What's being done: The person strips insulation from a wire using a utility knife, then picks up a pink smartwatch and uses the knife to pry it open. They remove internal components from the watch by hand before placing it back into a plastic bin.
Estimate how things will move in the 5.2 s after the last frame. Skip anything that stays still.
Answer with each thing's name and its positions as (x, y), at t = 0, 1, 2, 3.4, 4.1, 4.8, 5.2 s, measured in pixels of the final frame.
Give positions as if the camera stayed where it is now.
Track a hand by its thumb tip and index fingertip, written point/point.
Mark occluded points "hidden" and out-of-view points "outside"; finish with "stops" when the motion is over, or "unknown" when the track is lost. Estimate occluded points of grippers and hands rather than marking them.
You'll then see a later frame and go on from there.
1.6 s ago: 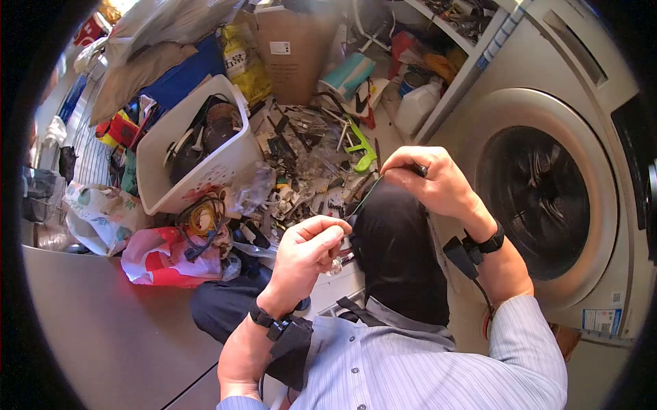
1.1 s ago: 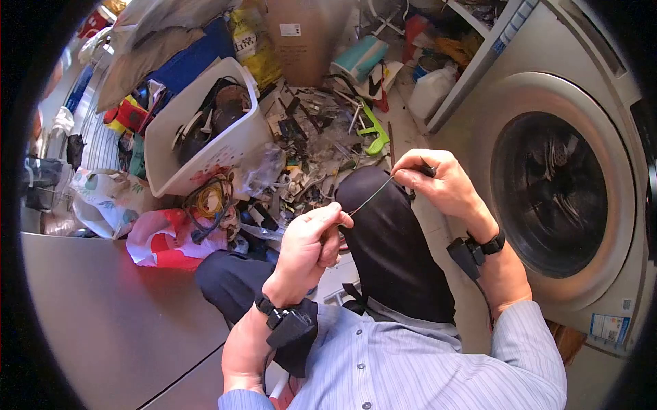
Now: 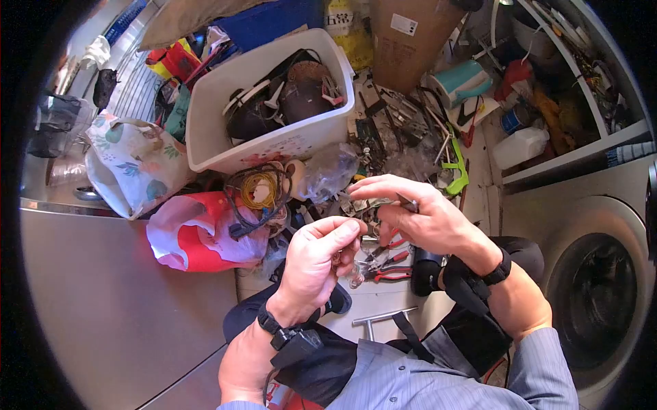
thin green wire with stripped copper coil: (361, 228) (371, 235) (372, 231) (371, 238) (375, 251) (391, 235) (389, 233)
folding metal utility knife: (409, 205) (416, 218) (409, 232) hidden hidden hidden hidden
left hand: (352, 223)/(360, 229) (364, 220)/(379, 237) (359, 233)/(358, 237) (361, 233)/(363, 238) (370, 232)/(371, 236) (382, 242)/(382, 245) (378, 239)/(380, 245)
right hand: (375, 213)/(357, 198) (388, 226)/(385, 219) (388, 233)/(393, 225) (385, 233)/(385, 230) (388, 266)/(388, 260) (398, 226)/(402, 222) (399, 231)/(405, 230)

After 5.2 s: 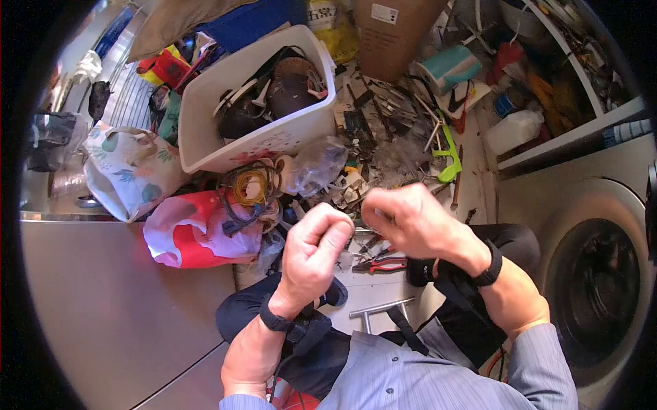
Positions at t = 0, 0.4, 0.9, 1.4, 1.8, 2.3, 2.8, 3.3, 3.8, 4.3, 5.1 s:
thin green wire with stripped copper coil: (357, 221) (358, 217) (351, 226) (363, 224) (357, 217) (372, 223) (368, 218) (362, 217) (352, 221) (362, 216) (352, 231)
left hand: (346, 228)/(348, 234) (351, 231)/(358, 240) (335, 227)/(354, 240) (359, 244)/(363, 239) (349, 235)/(349, 230) (367, 244)/(371, 239) (369, 237)/(370, 233) (353, 232)/(355, 225) (361, 242)/(351, 228) (352, 227)/(356, 222) (322, 216)/(364, 233)
right hand: (368, 219)/(375, 218) (374, 198)/(377, 196) (374, 207)/(376, 208) (378, 201)/(380, 202) (380, 197)/(382, 197) (380, 202)/(384, 201) (384, 202)/(390, 200) (386, 197)/(391, 198) (385, 199)/(387, 201) stops

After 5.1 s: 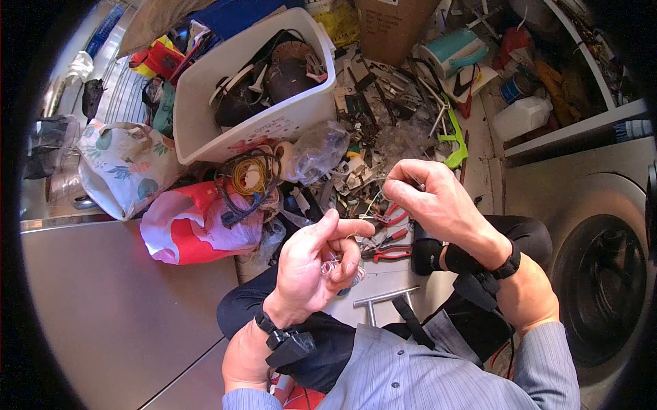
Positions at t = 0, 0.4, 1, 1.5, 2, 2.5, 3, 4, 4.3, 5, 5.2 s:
thin green wire with stripped copper coil: (356, 225) (361, 227) (369, 222) (349, 211) (355, 218) (362, 234) (361, 217) (363, 205) (361, 216) stops
folding metal utility knife: (415, 184) (412, 184) (413, 180) (416, 186) (416, 210) (402, 217) hidden hidden hidden hidden hidden
left hand: (324, 209)/(370, 228) (332, 220)/(368, 233) (361, 243)/(372, 246) (342, 231)/(351, 228) (354, 233)/(358, 235) (354, 233)/(360, 240) (348, 227)/(342, 216) (355, 224)/(358, 221) (357, 222)/(360, 217) (342, 222)/(338, 223) (338, 222)/(335, 222)
right hand: (391, 187)/(395, 194) (385, 186)/(391, 189) (390, 179)/(395, 185) (389, 186)/(391, 185) (385, 204)/(369, 188) (372, 232)/(368, 224) (374, 211)/(370, 215) (370, 228)/(372, 220) (372, 225)/(376, 219) (379, 220)/(382, 218) (388, 218)/(391, 217)

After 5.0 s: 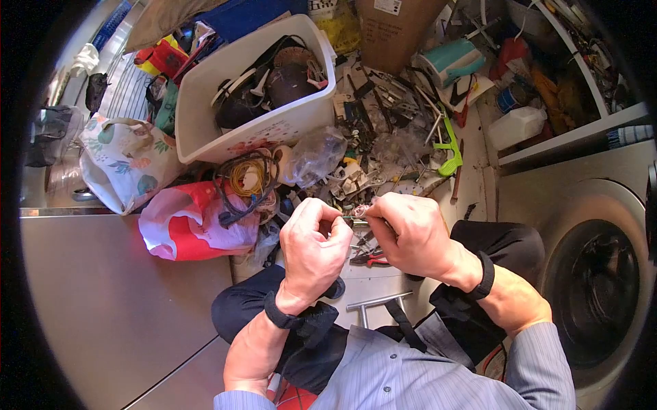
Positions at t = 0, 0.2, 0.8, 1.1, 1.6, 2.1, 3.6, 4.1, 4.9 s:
thin green wire with stripped copper coil: (355, 214) (358, 214) (382, 200) (385, 211) (381, 215) (381, 211) (392, 225) (392, 217) (383, 217)
left hand: (338, 221)/(334, 221) (334, 221)/(331, 221) (359, 209)/(355, 173) (379, 223)/(381, 204) (366, 213)/(374, 211) (368, 217)/(377, 221) (393, 235)/(388, 242) (383, 225)/(385, 220) (373, 209)/(380, 211)
right hand: (373, 220)/(375, 217) (381, 218)/(385, 216) (391, 198)/(389, 203) (393, 204)/(390, 207) (397, 204)/(398, 195) (401, 197)/(400, 195) (397, 207)/(393, 207) (400, 200)/(393, 209) (396, 212)/(392, 221)

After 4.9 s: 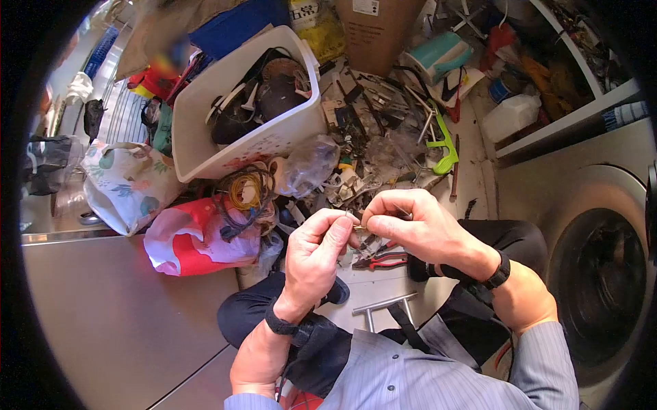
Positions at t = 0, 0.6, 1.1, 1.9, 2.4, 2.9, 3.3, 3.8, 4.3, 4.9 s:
thin green wire with stripped copper coil: (358, 228) (357, 226) (372, 230) (351, 229) (357, 234) (324, 232) (246, 213) (198, 203) hidden hidden
folding metal utility knife: hidden hidden hidden (412, 201) (398, 202) (382, 202) (369, 203) (347, 194) (355, 195) (362, 196)
left hand: (348, 221)/(357, 222) (357, 229)/(364, 243) (363, 237)/(366, 240) (348, 236)/(351, 236) (354, 239)/(355, 242) (315, 209)/(326, 212) (218, 195)/(226, 194) (182, 184)/(186, 181) (217, 189)/(215, 181) (368, 234)/(374, 230)
right hand: (369, 222)/(369, 230) (371, 233)/(367, 221) (381, 217)/(384, 212) (377, 204)/(379, 197) (374, 233)/(357, 224) (356, 242)/(356, 236) (338, 213)/(337, 205) (318, 201)/(319, 194) (340, 161)/(338, 160) (328, 185)/(320, 172)

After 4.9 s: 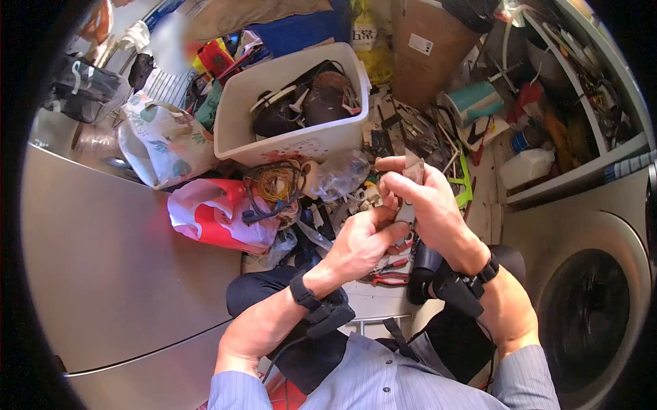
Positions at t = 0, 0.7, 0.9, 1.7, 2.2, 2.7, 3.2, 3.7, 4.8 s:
folding metal utility knife: (409, 195) (400, 113) (375, 112) (249, 138) (251, 143) (244, 146) (263, 144) (269, 144) (224, 132)
bundled grey cable: hidden hidden hidden hidden hidden (304, 95) (316, 131) (325, 138) hidden
left hand: (406, 227)/(409, 226) (364, 199)/(357, 200) (357, 177)/(352, 159) (258, 141)/(260, 142) (261, 146)/(261, 147) (260, 139)/(267, 138) (291, 146)/(293, 137) (300, 148)/(299, 137) (243, 125)/(244, 126)
right hand: (391, 177)/(379, 169) (380, 113)/(374, 117) (357, 110)/(349, 124) (348, 90)/(345, 85) (340, 97)/(343, 97) (321, 79)/(320, 72) (338, 127)/(334, 110) (347, 145)/(342, 126) (313, 114)/(315, 113)

